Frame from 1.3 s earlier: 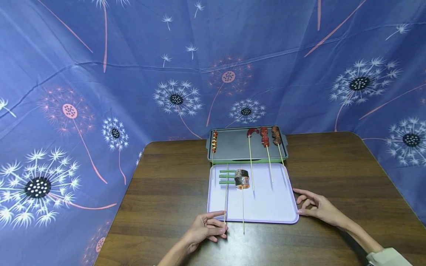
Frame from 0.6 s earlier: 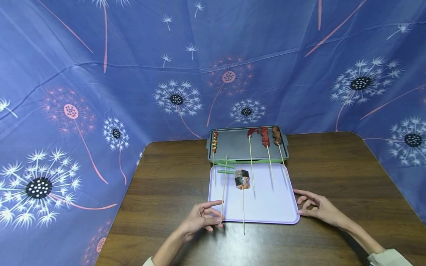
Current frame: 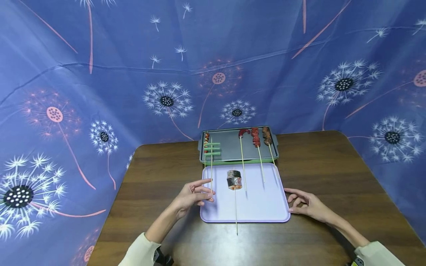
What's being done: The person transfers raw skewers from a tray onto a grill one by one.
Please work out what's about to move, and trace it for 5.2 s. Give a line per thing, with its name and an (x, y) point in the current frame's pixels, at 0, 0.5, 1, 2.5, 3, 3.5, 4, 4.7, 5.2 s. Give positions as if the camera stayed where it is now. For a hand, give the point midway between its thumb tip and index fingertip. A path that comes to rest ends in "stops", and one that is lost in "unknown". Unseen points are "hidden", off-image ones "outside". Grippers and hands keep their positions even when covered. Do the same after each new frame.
green vegetable skewer: (212, 154) (213, 143) (213, 143) (217, 145) stops
left hand: (215, 190) (218, 172) (218, 169) (222, 170) (219, 175) (223, 200) (233, 224) (242, 225) (244, 221)

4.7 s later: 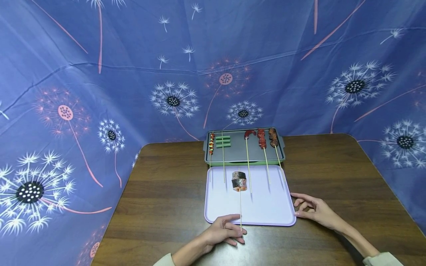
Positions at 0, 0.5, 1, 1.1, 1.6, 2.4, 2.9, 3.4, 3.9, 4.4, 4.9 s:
silver-skinned fish chunk skewer: (239, 185) (239, 185) (239, 186) (240, 185) (239, 184) (238, 163) (237, 150) (238, 140) (238, 143) stops
left hand: (247, 227) (249, 223) (246, 224) (245, 224) (243, 226) (244, 199) (244, 179) (246, 164) (246, 165) (244, 169) (244, 172)

